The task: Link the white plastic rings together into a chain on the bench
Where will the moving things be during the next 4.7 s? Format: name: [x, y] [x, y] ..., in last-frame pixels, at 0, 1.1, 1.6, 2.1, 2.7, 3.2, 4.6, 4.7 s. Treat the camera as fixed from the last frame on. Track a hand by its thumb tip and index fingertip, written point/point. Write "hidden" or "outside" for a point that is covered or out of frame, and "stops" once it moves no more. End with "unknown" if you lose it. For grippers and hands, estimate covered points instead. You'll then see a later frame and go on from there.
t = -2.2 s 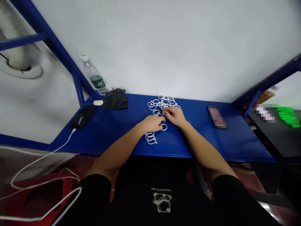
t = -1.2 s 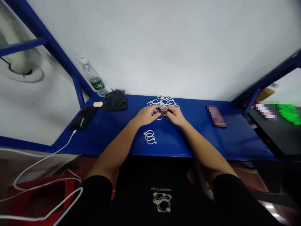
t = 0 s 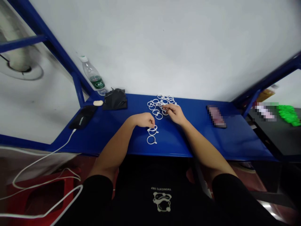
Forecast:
white plastic ring: [153, 128] [160, 111] [164, 115] [166, 108] hidden hidden hidden hidden
white plastic ring: [152, 132] [152, 132] [152, 132] [152, 132] [155, 111] [161, 113] hidden hidden
white plastic ring: [151, 140] [151, 140] [151, 140] [151, 140] [151, 140] [151, 140] [161, 118] [160, 118]
left hand: [155, 128]/[153, 128] [157, 114]/[158, 114] [160, 116]/[161, 116] [158, 124]/[156, 121] [156, 113]/[156, 114] [159, 114]/[158, 114] stops
right hand: [168, 110]/[161, 108] [163, 111]/[159, 108] [168, 111]/[163, 113] [171, 107]/[165, 107] [166, 107]/[163, 105] [165, 113]/[161, 115] [160, 115]/[158, 116] [161, 115]/[158, 115]

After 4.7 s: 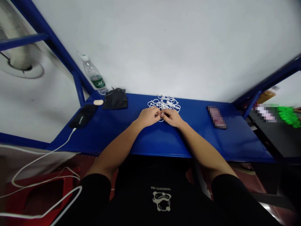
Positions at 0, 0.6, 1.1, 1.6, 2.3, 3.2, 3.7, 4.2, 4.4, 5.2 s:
white plastic ring: hidden hidden hidden hidden hidden hidden [164, 110] [163, 112] [163, 114] [156, 128]
left hand: [158, 115]/[159, 115] [160, 116]/[160, 116] [160, 116]/[159, 116] [158, 110]/[156, 107] [160, 117]/[159, 105] [159, 113]/[157, 109] [161, 109]/[163, 106] [162, 110]/[162, 110] [162, 111]/[162, 112] [162, 125]/[156, 126]
right hand: [161, 115]/[159, 115] [165, 114]/[160, 115] [165, 114]/[160, 115] [163, 109]/[165, 99] [165, 110]/[162, 103] [174, 102]/[172, 103] [165, 107]/[162, 107] [163, 109]/[161, 111] [163, 110]/[163, 112] [168, 112]/[165, 110]

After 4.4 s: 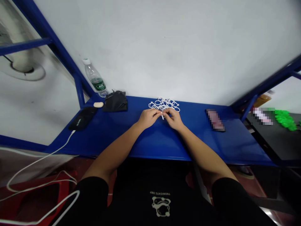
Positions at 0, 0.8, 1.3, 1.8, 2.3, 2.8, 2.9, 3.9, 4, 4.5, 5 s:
white plastic ring: [162, 116] [155, 131] stops
left hand: [161, 113]/[161, 114] [161, 128]/[156, 128] [161, 122]/[162, 118] [161, 123]/[162, 118] [160, 116]/[157, 106] [158, 114]/[159, 106] [158, 113]/[160, 107] [160, 110]/[156, 107] [159, 109]/[155, 106] [154, 106]/[153, 105] [151, 108]/[149, 100]
right hand: [163, 113]/[162, 114] [168, 114]/[164, 113] [165, 115]/[162, 113] [165, 115]/[164, 115] [166, 110]/[163, 111] stops

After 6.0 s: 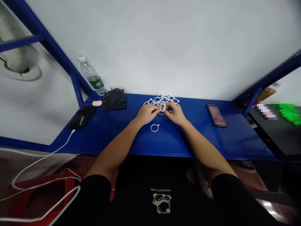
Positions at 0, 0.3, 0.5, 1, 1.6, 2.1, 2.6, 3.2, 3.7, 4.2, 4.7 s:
white plastic ring: [154, 127] [154, 127] [151, 131] [149, 132] stops
white plastic ring: [162, 107] [162, 123] [160, 127] [161, 132] stops
white plastic ring: hidden [170, 114] [169, 113] [163, 115] [161, 118] [170, 130] [169, 136] stops
white plastic ring: hidden hidden hidden hidden hidden [175, 110] [172, 113] [164, 115] [165, 120] [163, 124] [163, 124]
white plastic ring: hidden [147, 105] [147, 105] [147, 105] [147, 105] [147, 105] [147, 105] [147, 105] [147, 106] [148, 107] [160, 111]
left hand: [159, 110]/[159, 111] [158, 124]/[158, 124] [156, 125]/[156, 126] [161, 114]/[161, 115] [161, 122]/[157, 119] [168, 132]/[170, 124] [173, 136]/[165, 134] [161, 113]/[160, 117] [154, 107]/[155, 108] [148, 108]/[150, 107] [160, 110]/[160, 111]
right hand: [163, 110]/[163, 107] [170, 112]/[169, 111] [168, 115]/[165, 114] [160, 114]/[161, 114] [160, 116]/[162, 118] [176, 110]/[174, 108] [172, 114]/[170, 114] [161, 114]/[163, 114] [161, 119]/[163, 119] [162, 114]/[160, 113] [161, 112]/[158, 111]

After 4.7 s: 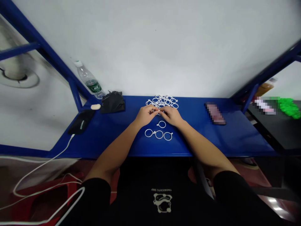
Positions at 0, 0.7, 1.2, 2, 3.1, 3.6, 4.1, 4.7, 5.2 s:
white plastic ring: [162, 124] [162, 124] [165, 130] stops
white plastic ring: [159, 112] [157, 120] [156, 123] [154, 129] stops
white plastic ring: hidden hidden [173, 106] [158, 113] [157, 125] stops
white plastic ring: hidden hidden [161, 112] hidden [160, 113] [157, 112] [159, 114] [158, 119] [155, 132]
left hand: [158, 111]/[158, 111] [158, 119]/[158, 121] [165, 127]/[163, 128] [159, 110]/[159, 111] [158, 117]/[159, 112] [157, 110]/[155, 110] [157, 111]/[159, 113] [157, 115]/[156, 118] [162, 126]/[162, 123]
right hand: [159, 112]/[157, 112] [163, 116]/[164, 116] [173, 107]/[171, 105] [159, 111]/[160, 111] [163, 113]/[161, 111] [159, 110]/[159, 109] [159, 112]/[160, 112] [160, 116]/[160, 117] [167, 111]/[165, 108]

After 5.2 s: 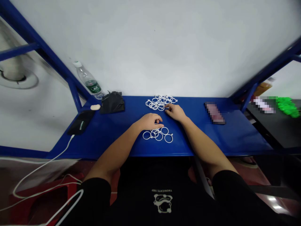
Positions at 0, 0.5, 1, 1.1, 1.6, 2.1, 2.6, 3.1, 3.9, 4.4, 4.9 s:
white plastic ring: [161, 107] [161, 108] [159, 113] [159, 113] [159, 113] [159, 114] [156, 117] [156, 127] stops
white plastic ring: hidden hidden hidden hidden hidden hidden [169, 104] [170, 107] [159, 111] [158, 113] [157, 114]
left hand: [162, 126]/[161, 123] [158, 110]/[158, 108] [159, 112]/[160, 110] [159, 111]/[160, 110] [160, 111]/[159, 111] [158, 111]/[159, 112] [158, 116]/[158, 118] [160, 115]/[160, 117] [158, 110]/[159, 111] stops
right hand: [167, 111]/[165, 108] [165, 108]/[163, 108] [160, 115]/[158, 115] [160, 114]/[159, 113] [161, 111]/[159, 112] [161, 111]/[160, 113] [169, 104]/[167, 105] [169, 109]/[167, 106] [159, 110]/[158, 111] [160, 112]/[160, 114] [158, 114]/[159, 114]

